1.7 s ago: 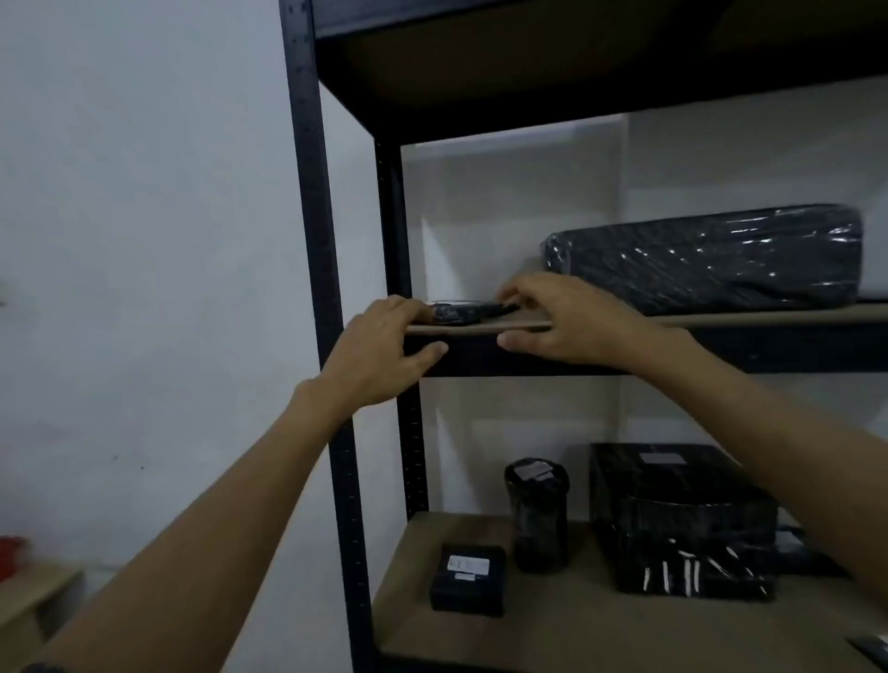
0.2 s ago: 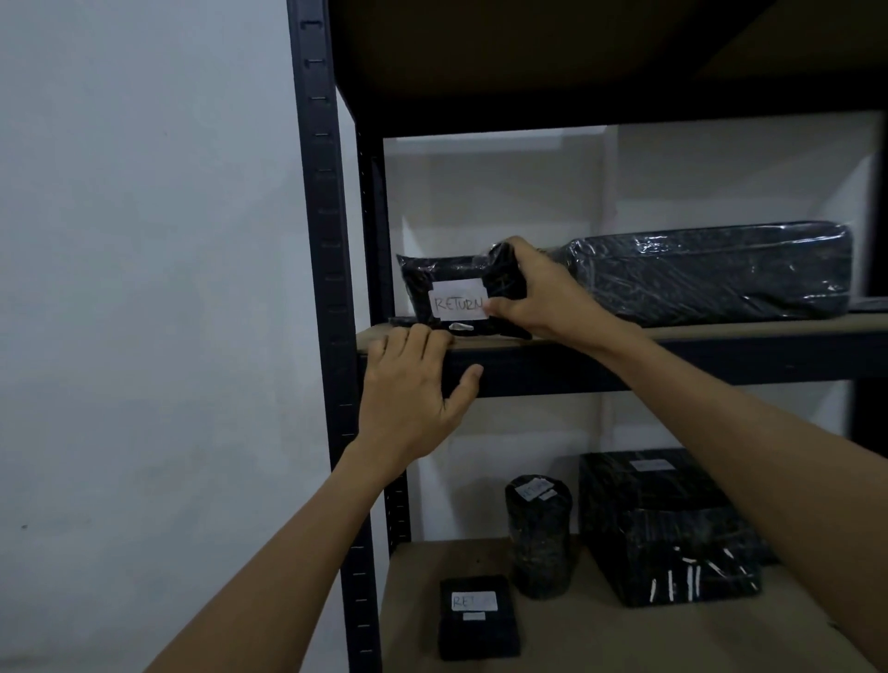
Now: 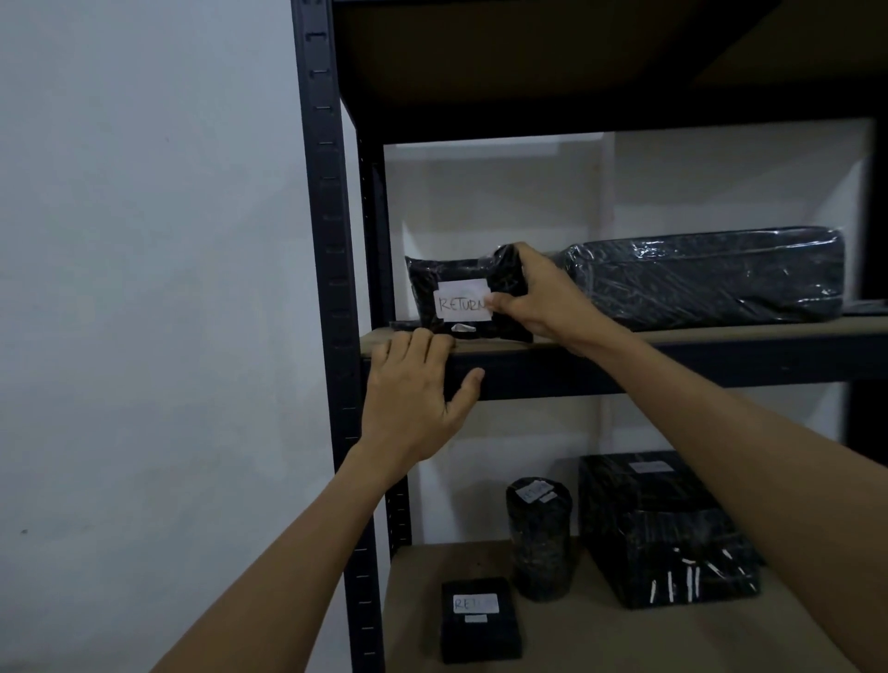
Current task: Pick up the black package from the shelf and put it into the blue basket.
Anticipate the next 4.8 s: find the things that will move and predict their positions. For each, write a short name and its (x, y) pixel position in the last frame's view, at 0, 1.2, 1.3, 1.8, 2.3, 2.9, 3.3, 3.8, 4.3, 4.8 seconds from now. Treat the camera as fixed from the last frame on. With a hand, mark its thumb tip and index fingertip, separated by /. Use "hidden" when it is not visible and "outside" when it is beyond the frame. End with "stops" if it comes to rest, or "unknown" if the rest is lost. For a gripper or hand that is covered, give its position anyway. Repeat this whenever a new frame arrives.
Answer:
small black pouch with RETURN label: (468, 296) outside hidden hidden hidden outside outside outside outside outside
left hand: (474, 365)/(446, 350) outside outside unknown
right hand: (483, 299)/(487, 264) outside unknown

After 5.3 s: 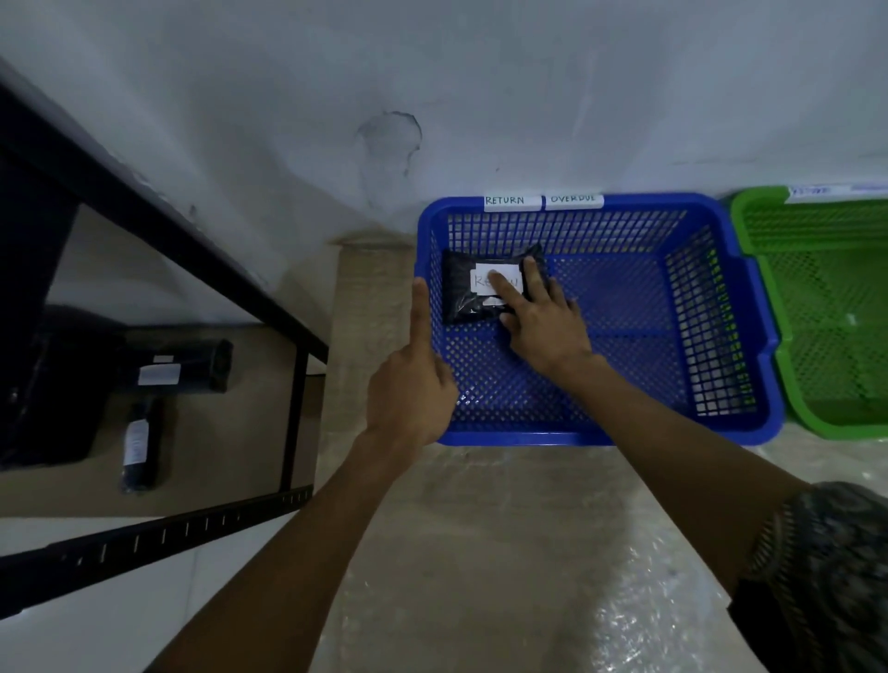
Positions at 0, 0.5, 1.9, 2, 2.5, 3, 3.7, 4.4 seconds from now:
right hand: (505, 312)/(496, 270) (518, 337)/(519, 296) unknown

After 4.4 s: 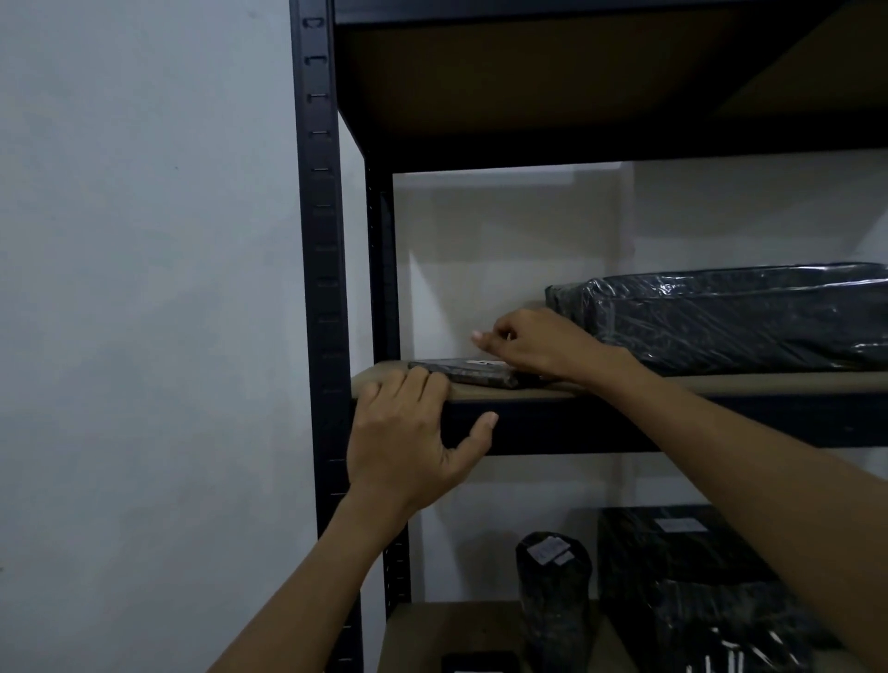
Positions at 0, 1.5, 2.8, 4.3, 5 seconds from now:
flat rectangular black package with RETURN label: (469, 372) (475, 359) (641, 338) hidden hidden
left hand: (483, 406)/(440, 400) (480, 409)/(442, 401) (520, 569)/(475, 478) unknown
right hand: (468, 330)/(505, 359) (508, 329)/(536, 352) (729, 415)/(732, 400) unknown

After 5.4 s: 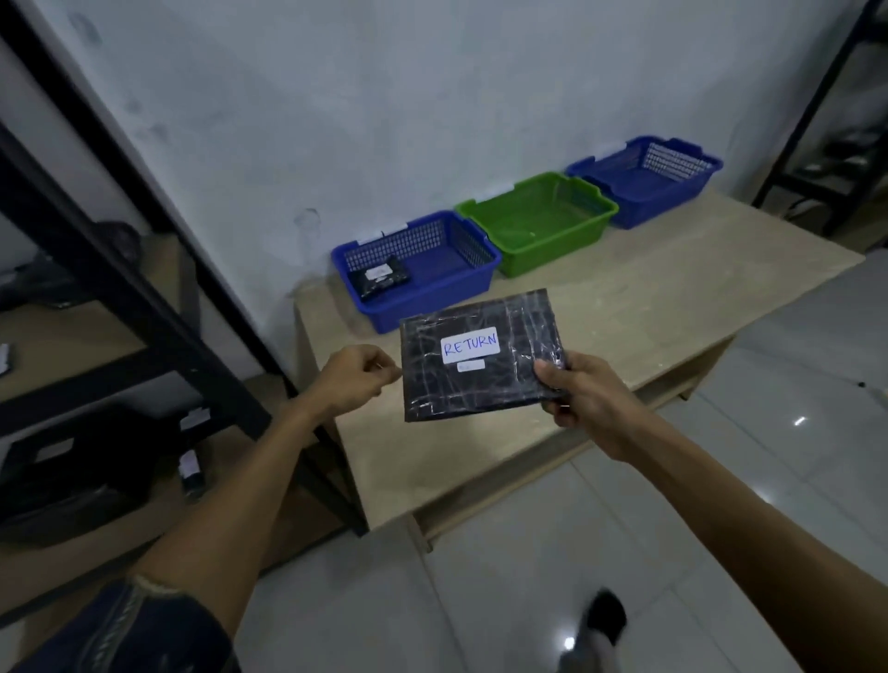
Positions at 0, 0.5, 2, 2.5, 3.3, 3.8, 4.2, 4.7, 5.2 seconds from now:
flat rectangular black package with RETURN label: (481, 355) (470, 265) (405, 300) (403, 299) (403, 298) (403, 283) (403, 283) (403, 283) hidden
left hand: (399, 367)/(395, 372) (403, 302)/(400, 306) (366, 294)/(337, 272) (369, 297)/(338, 272) (375, 292)/(339, 269) (361, 277)/(355, 274) (337, 319)/(338, 318) outside outside
right hand: (532, 364)/(532, 372) (503, 260)/(505, 263) (426, 291)/(441, 293) (408, 304)/(396, 283) (403, 304)/(397, 288) (407, 284)/(401, 269) (399, 319)/(388, 299) (48, 485)/(54, 426) outside

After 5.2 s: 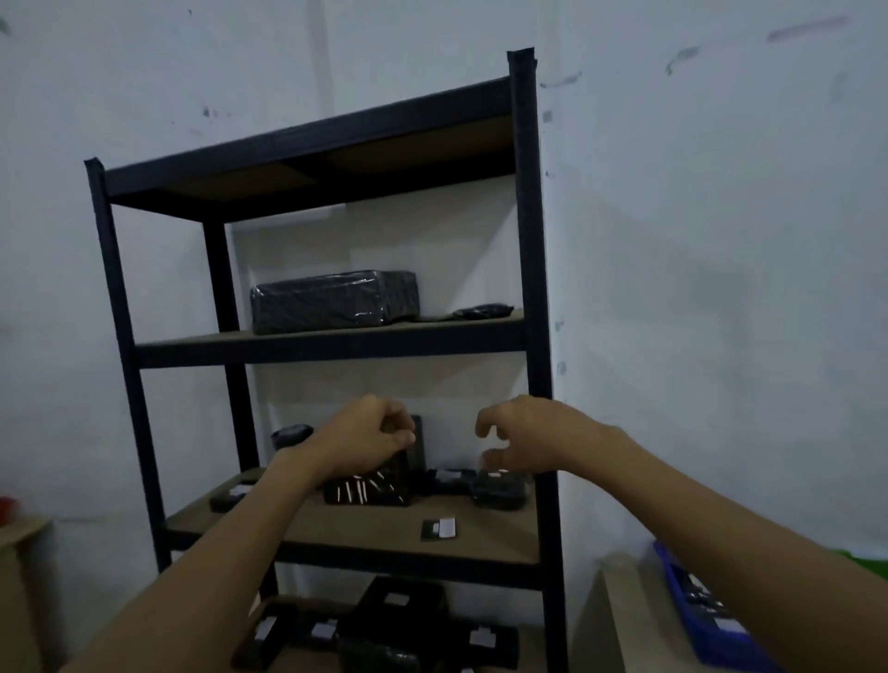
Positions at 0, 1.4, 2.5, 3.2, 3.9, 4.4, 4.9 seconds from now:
small square black package with RETURN label: (433, 318) (430, 315) (405, 287) (403, 288) (406, 294) (490, 431) (621, 632)
left hand: (412, 430)/(416, 428) (429, 310)/(425, 319) (397, 287)/(391, 275) (392, 285)/(385, 273) (392, 293)/(383, 280) (471, 422)/(463, 405) (590, 604)/(581, 578)
right hand: (477, 457)/(474, 428) (433, 340)/(460, 331) (435, 341)/(461, 327) (436, 341)/(460, 326) (466, 405)/(466, 365) (556, 576)/(565, 514) outside

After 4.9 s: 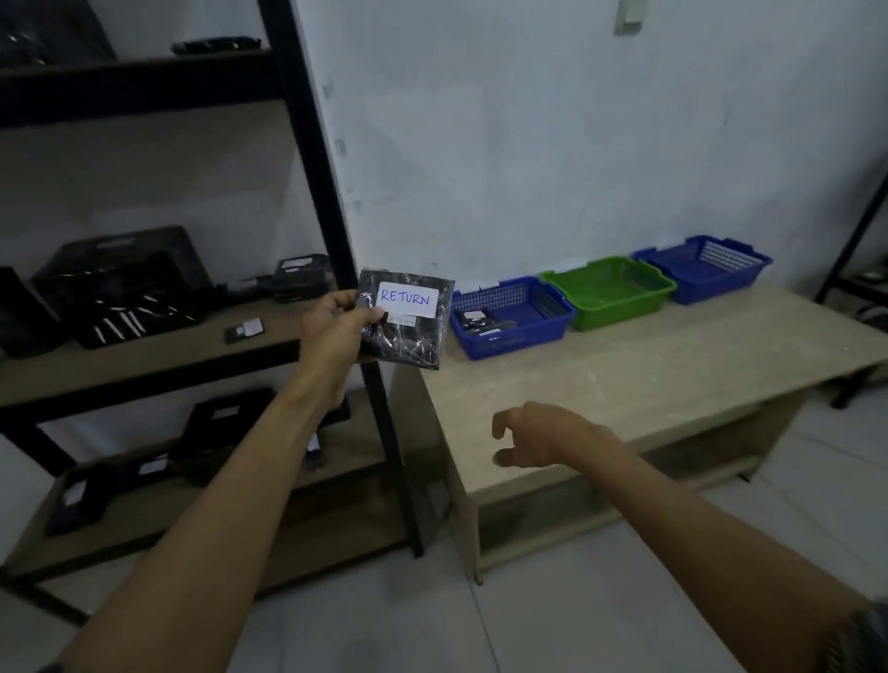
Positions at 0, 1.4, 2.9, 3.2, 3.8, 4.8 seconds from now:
small square black package with RETURN label: (404, 318) (529, 292) (526, 307) stops
left hand: (381, 312)/(372, 298) (520, 291)/(518, 289) (539, 311)/(513, 306) (537, 315)/(510, 308) (533, 307)/(521, 303) (529, 284)/(518, 282)
right hand: (492, 457)/(493, 431) (582, 319)/(577, 312) (549, 317)/(554, 325) (548, 315)/(554, 325) (549, 313)/(559, 325) (570, 301)/(560, 290)

